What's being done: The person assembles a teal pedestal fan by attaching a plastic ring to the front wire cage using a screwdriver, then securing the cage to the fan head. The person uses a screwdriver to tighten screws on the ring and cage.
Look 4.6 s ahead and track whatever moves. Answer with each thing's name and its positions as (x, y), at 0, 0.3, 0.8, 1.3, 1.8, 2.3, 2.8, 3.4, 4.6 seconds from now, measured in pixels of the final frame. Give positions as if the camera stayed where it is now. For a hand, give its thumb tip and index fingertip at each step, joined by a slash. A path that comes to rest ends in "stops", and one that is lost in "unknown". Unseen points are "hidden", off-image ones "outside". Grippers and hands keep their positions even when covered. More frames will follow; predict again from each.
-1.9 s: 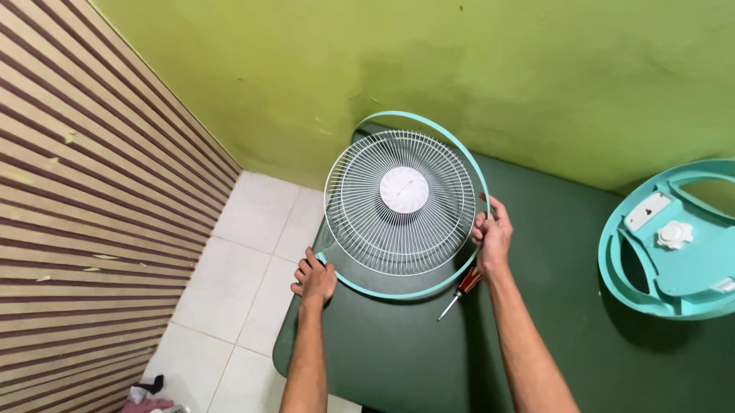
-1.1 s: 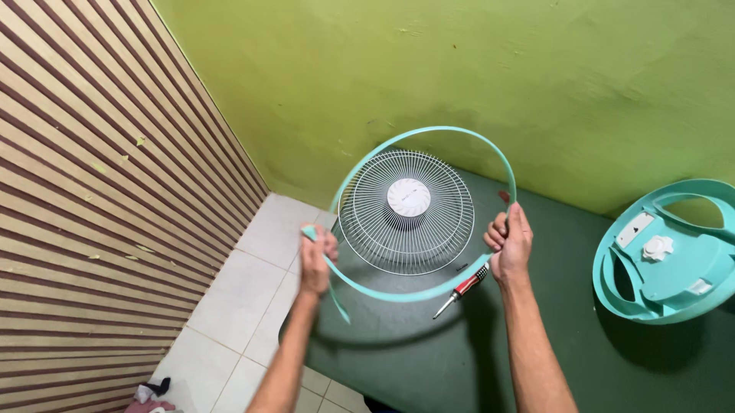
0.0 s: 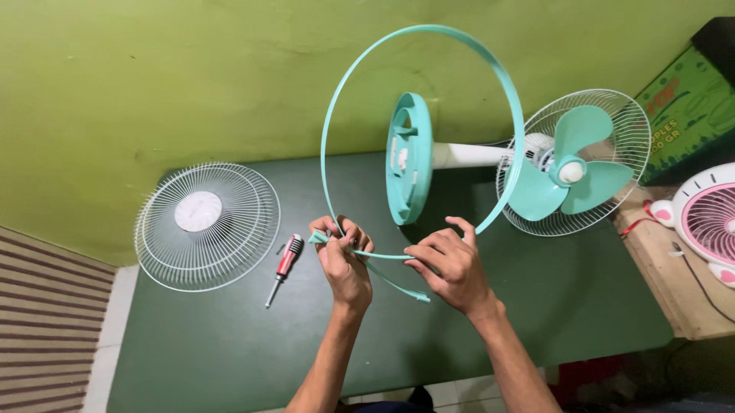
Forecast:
teal plastic ring: (421, 143) (425, 163) (330, 202) (12, 245) (92, 262) (107, 247) (114, 232) (94, 240) (128, 244)
small metal screw: (280, 248) (280, 248) (280, 248) (280, 248) (276, 238) (273, 228) (268, 218) (239, 203) (171, 227)
left hand: (346, 235)/(335, 231) (371, 247)/(357, 242) (342, 261)/(340, 240) (151, 241)/(162, 237) (161, 252)/(161, 249) (182, 255)/(180, 249) (168, 245)/(174, 263) (143, 242)/(147, 242) (185, 238)/(182, 242)
right hand: (408, 263)/(411, 252) (431, 276)/(421, 259) (376, 273)/(373, 264) (280, 230)/(275, 224) (285, 236)/(286, 230) (291, 238)/(285, 235) (270, 220)/(273, 217) (249, 199)/(249, 193) (186, 232)/(176, 229)

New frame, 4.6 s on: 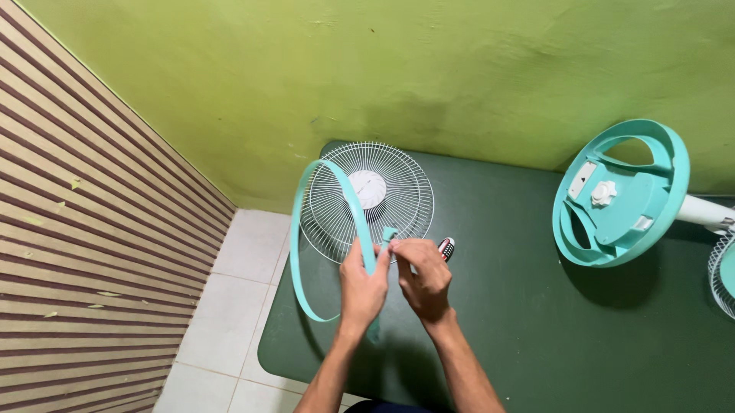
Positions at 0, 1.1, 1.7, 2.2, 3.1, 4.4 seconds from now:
teal plastic ring: (334, 241) (346, 248) (348, 250) (348, 247) (363, 240) (346, 235)
flag-patterned screwdriver: (443, 251) (443, 251) (443, 251) (443, 251) (443, 251) (428, 266)
small metal screw: (393, 242) (381, 259) (391, 261) (395, 247) (408, 250) (405, 242)
left hand: (387, 250)/(381, 252) (303, 180)/(304, 189) (298, 182)/(306, 197) (352, 203)/(353, 194) (406, 250)/(396, 235) (399, 238)/(387, 232)
right hand: (396, 247)/(399, 247) (391, 263)/(378, 269) (402, 265)/(386, 268) (405, 254)/(392, 253) (415, 257)/(401, 250) (441, 261)/(432, 253)

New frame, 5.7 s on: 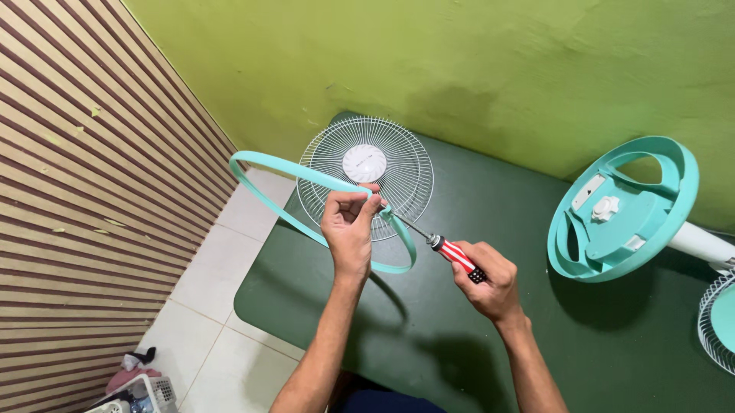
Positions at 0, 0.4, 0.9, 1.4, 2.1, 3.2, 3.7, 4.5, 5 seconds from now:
teal plastic ring: (323, 212) (325, 212) (318, 211) (318, 203) (295, 204) (305, 224) (405, 268) (580, 337) (550, 303)
flag-patterned screwdriver: (446, 249) (443, 250) (434, 245) (417, 235) (415, 210) (443, 267) (539, 318) (664, 370) (636, 327)
small metal screw: (382, 206) (382, 205) (374, 201) (352, 189) (339, 177) (364, 232) (481, 282) (640, 351) (594, 300)
left hand: (375, 198)/(362, 196) (375, 199)/(363, 196) (368, 194)/(355, 191) (344, 182)/(333, 175) (324, 175)/(310, 175) (361, 225)/(346, 218) (472, 277)/(456, 270) (631, 342)/(611, 339) (576, 296)/(571, 290)
right hand: (455, 261)/(455, 246) (451, 262)/(453, 245) (441, 261)/(448, 239) (423, 249)/(435, 233) (461, 234)/(457, 216) (479, 296)/(493, 279) (598, 362)/(602, 342) outside (720, 376)/(712, 351)

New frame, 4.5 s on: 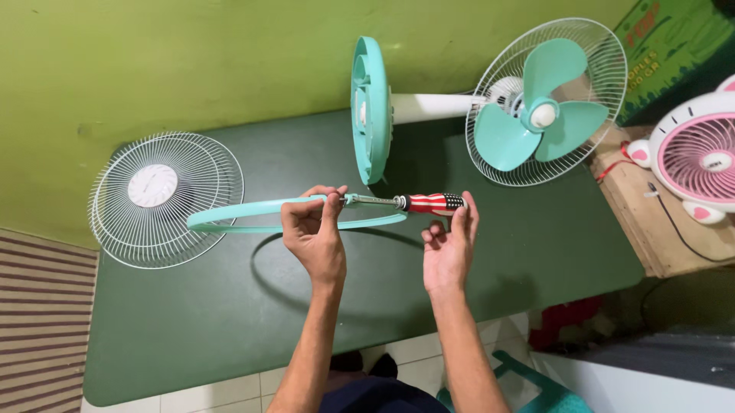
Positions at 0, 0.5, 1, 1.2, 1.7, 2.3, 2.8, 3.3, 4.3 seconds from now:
teal plastic ring: (296, 215) (275, 203) (249, 190) (244, 191) stops
flag-patterned screwdriver: (415, 203) (387, 184) (357, 166) (356, 166) (356, 165) (349, 165) (347, 169) stops
small metal screw: (343, 198) (305, 181) (270, 166) (267, 169) (263, 169) (259, 171) (260, 172) (257, 169) (253, 170)
left hand: (334, 196)/(320, 202) (291, 186)/(284, 184) (261, 171)/(256, 168) (257, 171)/(252, 169) (255, 173)/(247, 173) (251, 175)/(243, 174) stops
right hand: (465, 209)/(466, 192) (436, 184)/(434, 170) (403, 157)/(406, 148) (400, 161)/(399, 144) (403, 155)/(399, 140) (399, 155)/(396, 140) (395, 154)/(393, 141) (392, 158)/(389, 143) (386, 154)/(388, 143)

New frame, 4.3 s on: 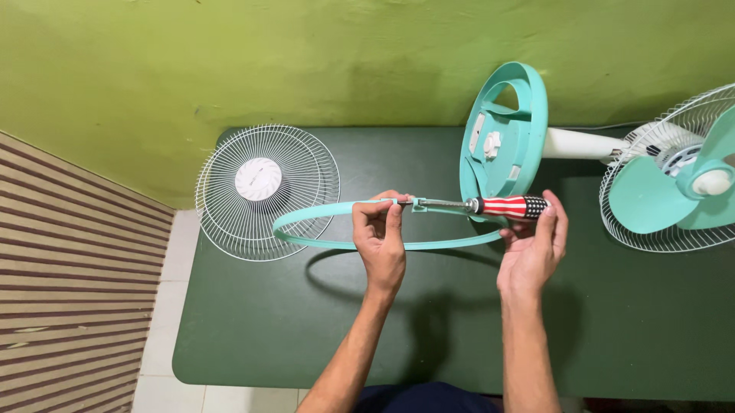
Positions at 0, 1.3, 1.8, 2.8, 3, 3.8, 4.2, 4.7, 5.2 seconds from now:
teal plastic ring: (388, 226) (393, 229) (401, 235) (556, 230) (583, 232) (596, 228) (586, 229) (551, 232) (453, 250)
flag-patterned screwdriver: (487, 206) (497, 213) (503, 210) (659, 211) (668, 207) (680, 204) (671, 206) (629, 202) (524, 201)
small metal screw: (405, 203) (417, 208) (424, 210) (621, 213) (641, 214) (645, 214) (635, 213) (589, 218) (461, 235)
left hand: (399, 208)/(390, 205) (409, 211)/(400, 208) (419, 217)/(410, 214) (609, 218)/(603, 217) (632, 219)/(625, 218) (637, 221)/(632, 214) (626, 218)/(620, 215) (581, 220)/(576, 218) (450, 241)/(441, 236)
right hand: (555, 207)/(551, 189) (572, 213)/(562, 193) (574, 212)/(568, 190) outside/(727, 197) outside outside outside/(734, 181) (718, 190)/(695, 174) (600, 195)/(580, 166)

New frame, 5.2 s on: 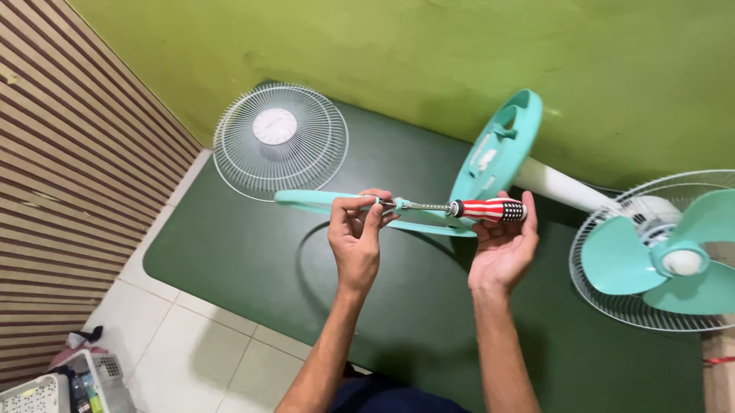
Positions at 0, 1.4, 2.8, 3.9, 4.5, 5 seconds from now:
teal plastic ring: (377, 213) (307, 225) (315, 233) (313, 231) (315, 236) (315, 243)
flag-patterned screwdriver: (470, 209) (416, 188) (423, 194) (422, 193) (429, 194) (436, 204)
small metal screw: (388, 204) (342, 165) (351, 168) (348, 166) (352, 172) (356, 179)
left hand: (377, 205)/(371, 199) (330, 163)/(330, 162) (340, 169)/(342, 167) (338, 167)/(339, 161) (340, 172)/(341, 166) (345, 180)/(346, 173)
right hand: (532, 222)/(527, 194) (463, 201)/(474, 185) (479, 203)/(475, 189) (474, 202)/(475, 191) (477, 208)/(477, 190) (489, 215)/(490, 198)

